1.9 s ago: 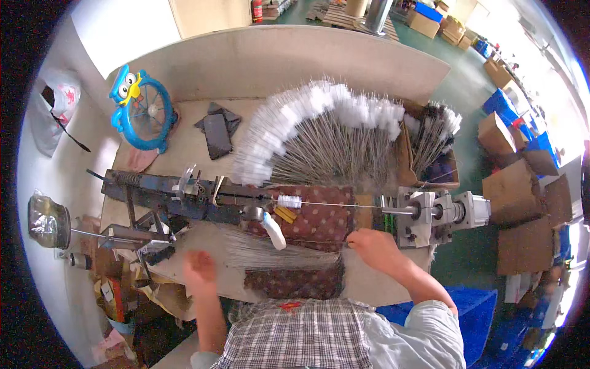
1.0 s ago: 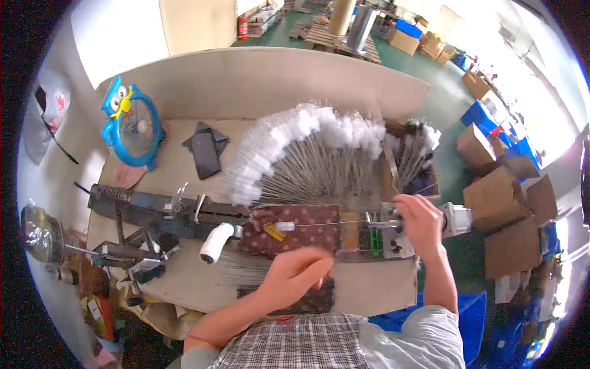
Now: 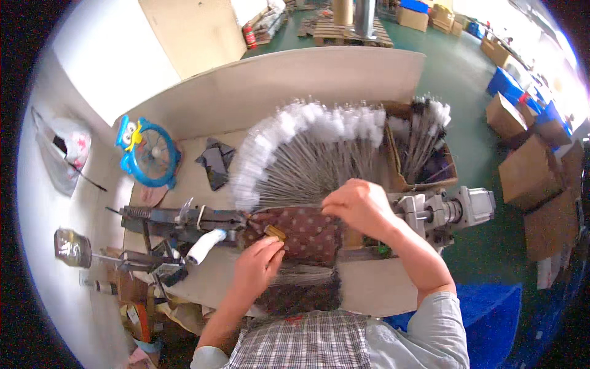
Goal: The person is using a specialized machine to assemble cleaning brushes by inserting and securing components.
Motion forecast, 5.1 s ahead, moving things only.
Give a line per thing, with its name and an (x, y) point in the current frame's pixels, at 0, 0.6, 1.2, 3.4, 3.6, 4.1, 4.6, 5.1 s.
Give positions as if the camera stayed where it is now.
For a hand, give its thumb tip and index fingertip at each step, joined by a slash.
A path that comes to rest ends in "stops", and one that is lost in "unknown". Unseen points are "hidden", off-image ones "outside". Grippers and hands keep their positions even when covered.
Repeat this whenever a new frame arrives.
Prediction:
yellow bristle clip tool: (275, 232) (275, 232) (275, 232) (280, 248) (286, 249) (301, 223) (306, 222) (301, 232)
wire-stem brush with white bristles: (318, 205) (334, 200) (297, 225) stops
tuft of white bristles: hidden hidden hidden hidden (191, 259) (287, 225) (297, 228) (274, 221)
left hand: (283, 255)/(280, 244) (288, 263)/(287, 257) (276, 263)/(276, 257) (185, 262)/(195, 262) (188, 261)/(194, 263) (284, 231)/(292, 233) (295, 235)/(300, 240) (274, 229)/(282, 229)
right hand: (327, 212)/(328, 206) (346, 204)/(349, 197) (263, 230)/(264, 225) (286, 247)/(282, 235) (298, 250)/(292, 241) (313, 225)/(313, 216) (318, 222)/(317, 214) (314, 232)/(310, 223)

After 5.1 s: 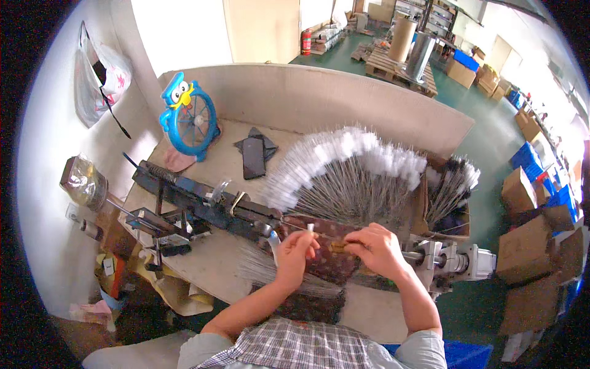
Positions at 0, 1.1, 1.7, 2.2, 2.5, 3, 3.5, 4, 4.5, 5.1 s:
yellow bristle clip tool: (338, 246) (291, 220) (300, 221) (295, 220) (296, 220) (298, 220) (300, 221) (301, 220) (300, 227) (301, 237)
tuft of white bristles: (311, 228) (292, 224) (288, 225) (284, 226) (285, 225) (288, 225) (291, 226) (290, 225) (304, 230) (304, 230)
left hand: (309, 236)/(315, 238) (271, 225)/(289, 225) (298, 231)/(300, 226) (287, 229)/(293, 228) (284, 229)/(293, 228) (296, 231)/(298, 229) (296, 231)/(297, 226) (297, 230)/(297, 226) (269, 227)/(297, 227) (201, 254)/(208, 253)
right hand: (348, 249)/(347, 240) (295, 233)/(301, 219) (313, 237)/(312, 225) (302, 236)/(299, 224) (301, 235)/(298, 223) (307, 237)/(304, 225) (308, 236)/(307, 223) (308, 237)/(308, 225) (322, 248)/(322, 240) (348, 286)/(347, 276)

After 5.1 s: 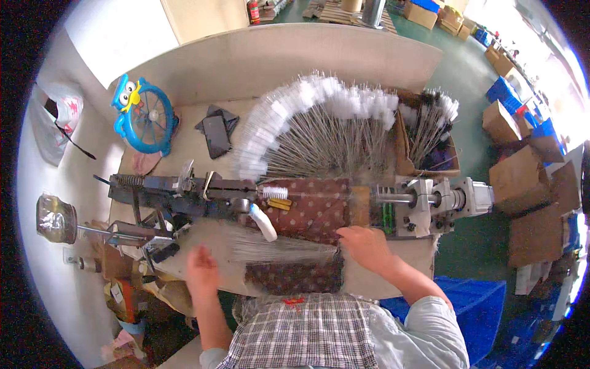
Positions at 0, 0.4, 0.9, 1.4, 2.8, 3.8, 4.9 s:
white clamp lever handle: (263, 223) (263, 223) (268, 224) (201, 218) (212, 221) (252, 219) (255, 218)
yellow bristle clip tool: (279, 204) (279, 204) (279, 204) (279, 204) hidden hidden (302, 188)
wire-stem brush with white bristles: hidden (310, 234) (318, 241) (440, 180) (309, 198) (336, 197) (336, 197)
left hand: (189, 251)/(195, 247) (134, 272)/(142, 269) (264, 225)/(266, 222) (255, 249)/(270, 262) (218, 220)/(232, 223) (268, 222)/(259, 222) (266, 224)/(271, 225)
right hand: (343, 245)/(338, 234) (365, 244)/(355, 235) (359, 244)/(354, 236) (433, 208)/(423, 191) (260, 197)/(262, 193) (284, 214)/(276, 205) (313, 196)/(310, 185)

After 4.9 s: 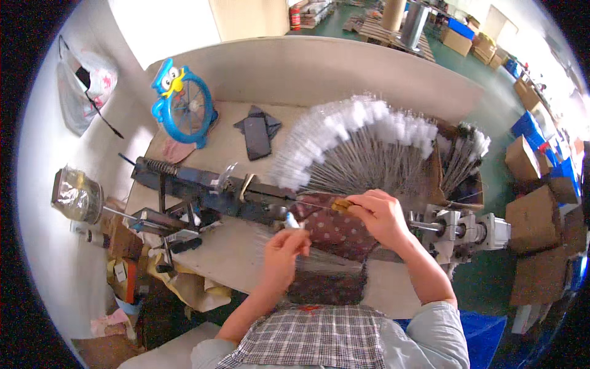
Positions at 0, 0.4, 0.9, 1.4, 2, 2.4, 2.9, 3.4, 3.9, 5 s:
yellow bristle clip tool: (342, 205) (356, 215) (310, 197) (311, 200) (307, 199) (306, 199) (309, 199) (312, 199) (311, 200) (310, 220)
tuft of white bristles: (302, 227) (352, 207) (312, 205) (308, 206) (310, 203) (305, 204) (305, 205) (309, 206) (308, 206) (325, 209)
left hand: (301, 234)/(305, 235) (343, 217)/(347, 217) (308, 207)/(312, 213) (289, 203)/(315, 206) (301, 210)/(306, 210) (294, 210)/(306, 206) (291, 208)/(306, 204) (310, 209)/(311, 205) (309, 210)/(312, 207) (248, 237)/(254, 229)
right hand: (352, 213)/(351, 203) (364, 216)/(361, 207) (320, 204)/(320, 197) (318, 212)/(321, 196) (319, 217)/(316, 203) (316, 217)/(313, 204) (311, 216)/(309, 196) (327, 217)/(328, 204) (324, 218)/(323, 205) (360, 257)/(356, 250)

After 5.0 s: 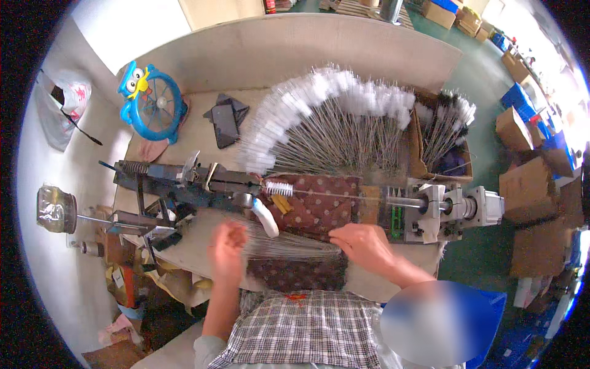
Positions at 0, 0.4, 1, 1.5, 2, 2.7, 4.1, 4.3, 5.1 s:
white clamp lever handle: (265, 218) (265, 218) (272, 222) (209, 213) (209, 213) (209, 213) (269, 219) (262, 214) (261, 220)
yellow bristle clip tool: (281, 204) (281, 204) (281, 204) (281, 204) (281, 204) (281, 204) hidden (279, 208) (292, 214)
folded wire brush stem: hidden (308, 239) (314, 239) (392, 205) (346, 142) (310, 197) (324, 195) (355, 200) (355, 200)
tuft of white bristles: (279, 189) (279, 189) (279, 189) (279, 189) (295, 201) hidden hidden hidden hidden
left hand: (221, 228)/(228, 220) (133, 261)/(144, 260) (271, 224)/(276, 216) (199, 227)/(226, 234) (369, 200)/(373, 185) (288, 229)/(288, 218) (274, 215)/(271, 220) (279, 214)/(273, 215) (185, 228)/(191, 230)
right hand: (337, 241)/(332, 233) (344, 245)/(344, 240) (359, 246)/(352, 239) (398, 226)/(390, 219) (391, 181)/(387, 172) (314, 201)/(316, 197) (284, 198)/(284, 195) (296, 223)/(296, 215) (299, 218)/(293, 207)

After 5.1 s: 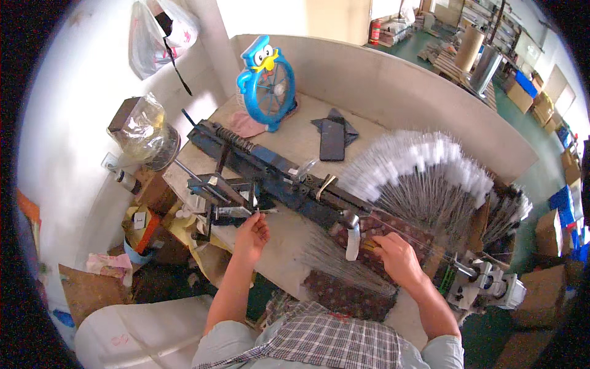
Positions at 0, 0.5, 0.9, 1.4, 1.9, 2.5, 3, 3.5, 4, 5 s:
yellow bristle clip tool: (369, 245) (399, 238) (407, 241) (374, 215) (375, 216) (373, 215) (375, 215) (376, 215) (377, 216) (377, 222)
tuft of white bristles: (258, 211) (324, 238) (398, 233) (372, 220) (373, 221) (370, 220) (375, 221) (375, 220) (375, 221) (376, 226)
left hand: (255, 214)/(260, 218) (323, 245)/(323, 246) (394, 238)/(397, 238) (371, 226)/(375, 231) (356, 215)/(373, 224) (369, 227)/(370, 226) (368, 226)/(371, 228) (373, 225)/(377, 224) (368, 224)/(369, 225) (344, 217)/(372, 220)
right hand: (377, 251)/(377, 240) (410, 243)/(413, 234) (416, 247)/(414, 237) (390, 220)/(393, 214) (385, 228)/(389, 218) (383, 236)/(385, 223) (384, 235)/(386, 220) (387, 235)/(389, 223) (386, 233)/(390, 223) (396, 246)/(400, 241)

